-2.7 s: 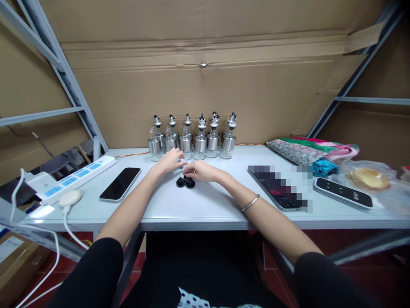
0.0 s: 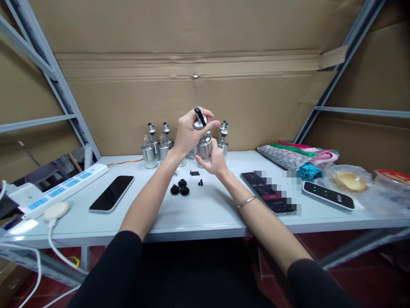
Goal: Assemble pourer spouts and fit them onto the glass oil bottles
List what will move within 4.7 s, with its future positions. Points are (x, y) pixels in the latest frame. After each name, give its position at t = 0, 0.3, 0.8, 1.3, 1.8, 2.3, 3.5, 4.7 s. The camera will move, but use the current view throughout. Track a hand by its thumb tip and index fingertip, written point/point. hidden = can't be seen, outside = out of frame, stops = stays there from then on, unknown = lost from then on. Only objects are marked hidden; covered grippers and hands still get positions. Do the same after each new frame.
glass oil bottle with steel sleeve: (204, 146) (200, 146) (199, 150) (193, 151) stops
black and silver pourer spout: (200, 121) (197, 125) (198, 134) (194, 139) (190, 141) (178, 155) (183, 160) (185, 162)
thin black spout lever: (200, 115) (200, 123) (198, 130) (195, 136) (193, 141) (180, 152) (185, 158) (188, 158)
left hand: (217, 121)/(212, 119) (202, 124)/(200, 123) (195, 136)/(201, 137) (191, 143)/(196, 142) (192, 146)/(190, 139) (183, 157)/(177, 155) (186, 164)/(182, 160) (188, 166)/(183, 159)
right hand: (194, 156)/(203, 137) (192, 154)/(201, 140) (196, 153)/(203, 144) (198, 159)/(198, 152) (197, 170)/(193, 170) (193, 175)/(191, 175) (203, 175)/(198, 173) (195, 181)/(201, 181)

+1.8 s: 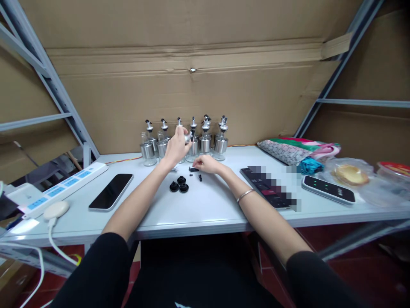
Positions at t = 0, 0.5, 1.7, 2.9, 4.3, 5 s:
black and silver pourer spout: (188, 137) (176, 151) (181, 156) (183, 159) (179, 161) (175, 159)
thin black spout lever: (192, 137) (179, 149) (184, 154) (187, 155) hidden (198, 173)
left hand: (191, 142)/(188, 135) (182, 153)/(175, 152) (184, 161)/(180, 157) (187, 163)/(182, 156) (180, 163)/(179, 163) (178, 161)/(178, 159)
right hand: (196, 166)/(192, 167) (192, 172)/(190, 172) (202, 171)/(197, 170) (194, 178)/(200, 178) (182, 158)/(184, 162) (199, 168)/(200, 172)

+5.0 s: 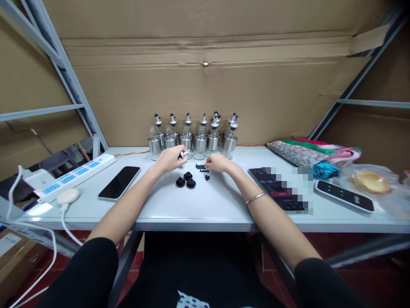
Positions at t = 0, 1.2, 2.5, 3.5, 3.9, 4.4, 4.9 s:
right hand: (206, 165)/(206, 169) (208, 166)/(201, 169) (205, 173)/(203, 173) (203, 164)/(196, 167) (204, 166)/(197, 169) (203, 166)/(195, 168) (192, 156)/(191, 154)

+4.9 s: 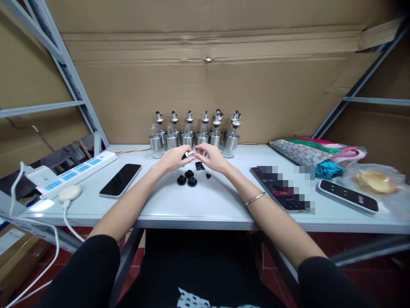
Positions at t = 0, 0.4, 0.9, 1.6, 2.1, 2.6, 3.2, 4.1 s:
black and silver pourer spout: (188, 155) (177, 171) (141, 173) (155, 164) (186, 145) (188, 149) (190, 157) (194, 158)
left hand: (194, 157)/(191, 156) (193, 154)/(192, 156) (159, 164)/(152, 160) (154, 171)/(159, 167) (197, 149)/(190, 142) (194, 150)/(188, 146) (197, 147)/(196, 153) (200, 152)/(197, 155)
right hand: (194, 154)/(193, 152) (194, 153)/(193, 154) (196, 154)/(195, 158) (198, 151)/(197, 155) (198, 141)/(200, 151) (196, 147)/(196, 152) stops

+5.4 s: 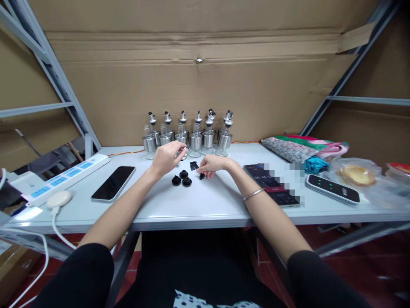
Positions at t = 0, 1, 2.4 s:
left hand: (187, 150)/(186, 150) (190, 153)/(189, 150) (179, 155)/(181, 151)
right hand: (194, 175)/(203, 174) (189, 143)/(193, 151) (181, 155)/(181, 158)

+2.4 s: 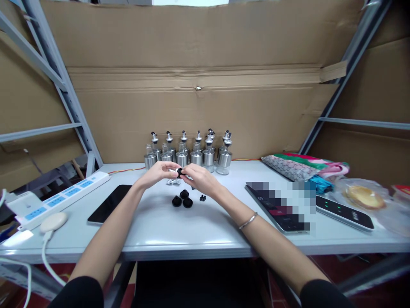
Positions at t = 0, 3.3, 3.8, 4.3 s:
black and silver pourer spout: (180, 172) (174, 195) stops

